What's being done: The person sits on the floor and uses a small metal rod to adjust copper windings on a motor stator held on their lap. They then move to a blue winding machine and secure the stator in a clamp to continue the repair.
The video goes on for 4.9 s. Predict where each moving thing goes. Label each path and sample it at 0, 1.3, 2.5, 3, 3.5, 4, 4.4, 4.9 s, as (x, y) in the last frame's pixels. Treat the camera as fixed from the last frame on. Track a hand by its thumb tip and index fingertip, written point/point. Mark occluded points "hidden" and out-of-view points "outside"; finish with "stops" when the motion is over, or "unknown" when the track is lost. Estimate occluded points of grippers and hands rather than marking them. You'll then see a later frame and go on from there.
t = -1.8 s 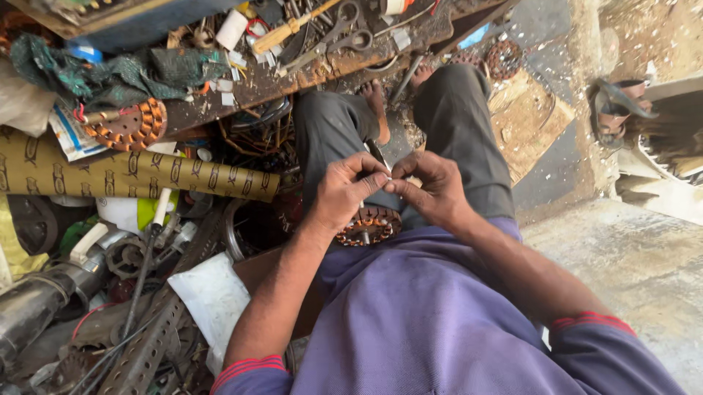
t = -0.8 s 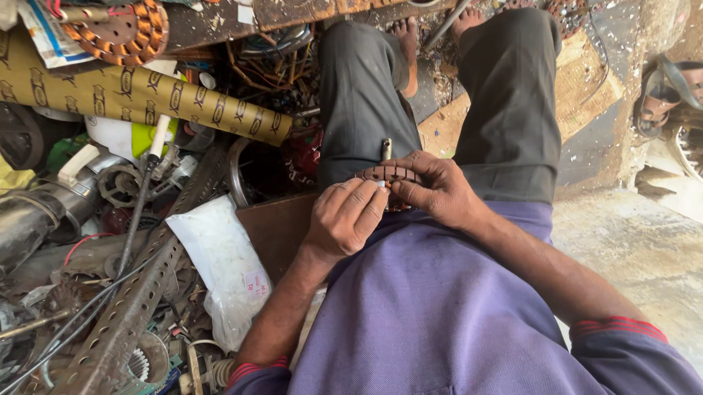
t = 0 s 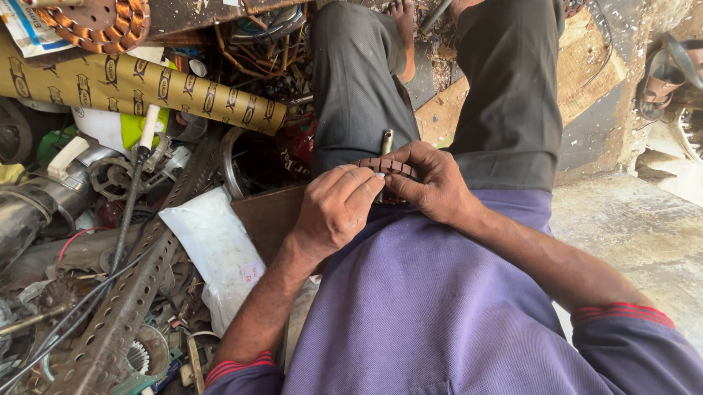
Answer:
round motor stator with copper windings and shaft: (387, 176) (386, 171) (378, 174) (371, 188) (375, 178) (370, 168) (371, 160) (368, 161)
left hand: (376, 184)/(377, 176) (386, 185)/(378, 188) (365, 187)/(380, 173) (365, 184)/(364, 162) (367, 185)/(357, 172) outside outside (341, 57)/(347, 42)
right hand: (389, 179)/(387, 166) (391, 175)/(387, 160) (385, 186)/(381, 161) (384, 199)/(375, 168) (380, 184)/(377, 170) (383, 166)/(378, 148) (380, 160)/(376, 142) (377, 158)/(372, 141)

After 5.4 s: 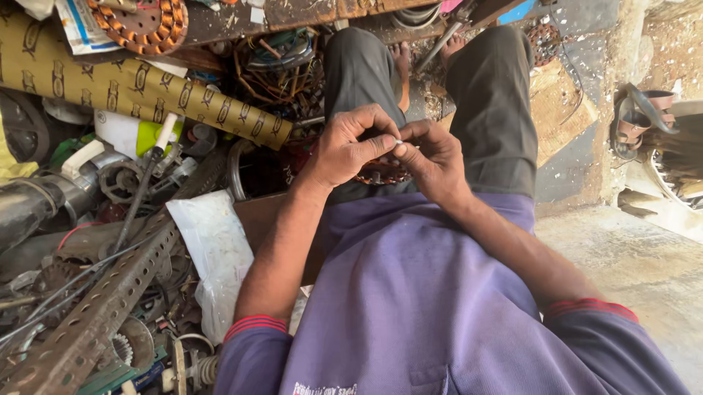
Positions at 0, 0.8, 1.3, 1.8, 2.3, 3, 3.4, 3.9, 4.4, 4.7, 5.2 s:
round motor stator with copper windings and shaft: (382, 171) (388, 161) (390, 162) (390, 163) (392, 162) (379, 160) (390, 151) (443, 54) hidden hidden hidden
small white insulation piece: (398, 143) (372, 159) (386, 165) (385, 165) hidden hidden hidden hidden hidden hidden hidden
left hand: (395, 141)/(393, 142) (366, 169)/(370, 160) (378, 170)/(382, 166) (379, 169)/(383, 165) (384, 174)/(382, 158) (372, 162)/(370, 144) (378, 167)/(392, 152) (385, 22)/(404, 21) unknown
right hand: (396, 148)/(400, 138) (395, 167)/(387, 146) (395, 167)/(391, 154) (392, 169)/(393, 156) (394, 171)/(390, 157) (389, 169)/(386, 150) (392, 163)/(391, 147) (488, 64)/(472, 31) unknown

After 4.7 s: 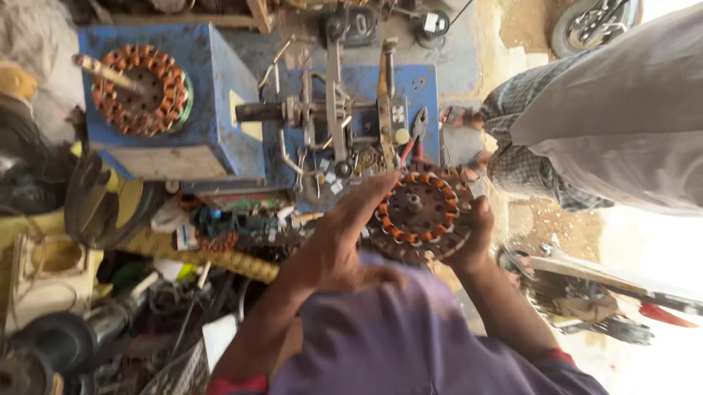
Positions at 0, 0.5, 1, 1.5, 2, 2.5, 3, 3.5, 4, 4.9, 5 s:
round motor stator with copper windings and shaft: (423, 212) (402, 217) (405, 211) (404, 232) (401, 228) (407, 228) (409, 225) (414, 207) (414, 156) (414, 117) (413, 118)
left hand: (397, 279)/(389, 180) (399, 267)/(386, 172) (402, 256)/(411, 174) (399, 216)/(392, 197) (406, 218)/(419, 178) (398, 207)/(414, 194) (386, 204)/(402, 185) (385, 199)/(396, 171) (400, 214)/(389, 152) (399, 196)/(391, 117) (400, 181)/(391, 105)
right hand: (492, 199)/(424, 166) (465, 217)/(407, 161) (453, 221)/(409, 161) (431, 284)/(400, 180) (427, 275)/(390, 180) (448, 248)/(400, 172) (450, 236)/(419, 170) (465, 203)/(421, 159) (450, 148)/(415, 156) (455, 101)/(409, 123) (453, 98)/(405, 121)

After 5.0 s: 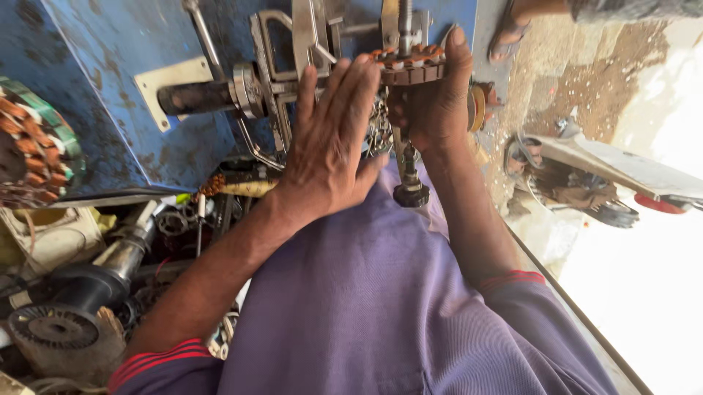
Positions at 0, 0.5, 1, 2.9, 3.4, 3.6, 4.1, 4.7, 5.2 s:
round motor stator with copper windings and shaft: (406, 66) (405, 52) (404, 71) (430, 64) (426, 65) (426, 60) (424, 49) (416, 70) (416, 50)
left hand: (388, 155)/(371, 66) (382, 67)/(386, 37) (397, 96)/(392, 67) unknown
right hand: (469, 31)/(396, 58) (474, 21)/(404, 65) (444, 105)/(461, 57) (407, 96)/(476, 56) unknown

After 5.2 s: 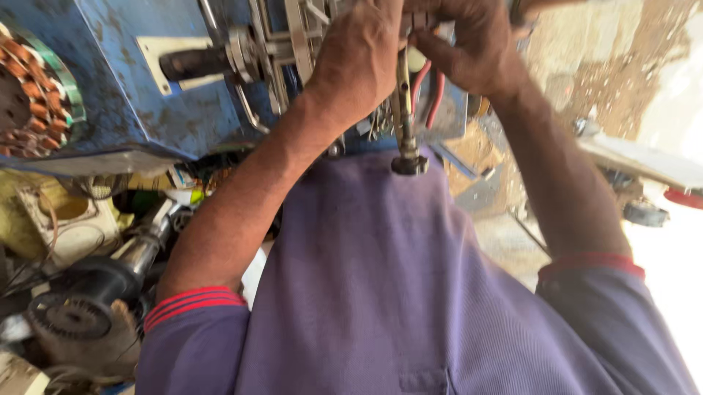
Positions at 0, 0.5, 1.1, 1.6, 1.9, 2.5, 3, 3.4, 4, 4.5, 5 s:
round motor stator with copper windings and shaft: (411, 20) (418, 24) (427, 25) (414, 29) (409, 30) (414, 32) (413, 42) (423, 38) (420, 40) (426, 24) (429, 9)
left hand: (402, 41)/(396, 3) (405, 37)/(402, 8) (415, 46)/(406, 23) (402, 50)/(402, 29) (397, 46)/(395, 18) (414, 45)/(404, 21) (403, 58)/(397, 23) (425, 53)/(409, 35) (411, 56)/(404, 25) (414, 35)/(408, 25) unknown
right hand: (414, 39)/(404, 20) (440, 36)/(437, 20) (424, 46)/(428, 26) (425, 48)/(416, 23) (410, 45)/(404, 25) (431, 48)/(418, 18) (419, 60)/(418, 20) (437, 52)/(427, 29) (430, 60)/(430, 11) (430, 46)/(429, 12) (444, 13)/(439, 1)

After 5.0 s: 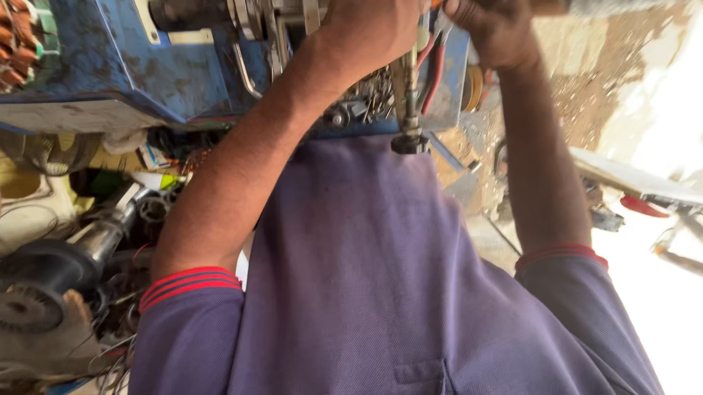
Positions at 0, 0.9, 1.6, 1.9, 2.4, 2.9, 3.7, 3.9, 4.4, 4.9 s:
round motor stator with copper windings and shaft: (433, 3) (427, 17) (406, 20) (395, 24) outside outside (428, 3) stops
small white insulation piece: hidden hidden hidden hidden hidden hidden (355, 131) (382, 136) (437, 98) (467, 89)
right hand: (445, 11)/outside (430, 36)/(429, 0) (408, 43)/(417, 5) (386, 45)/outside (395, 69)/outside (403, 64)/outside (433, 104)/(446, 85) (390, 146)/(392, 135) (436, 101)/(439, 96) (455, 101)/(483, 79)

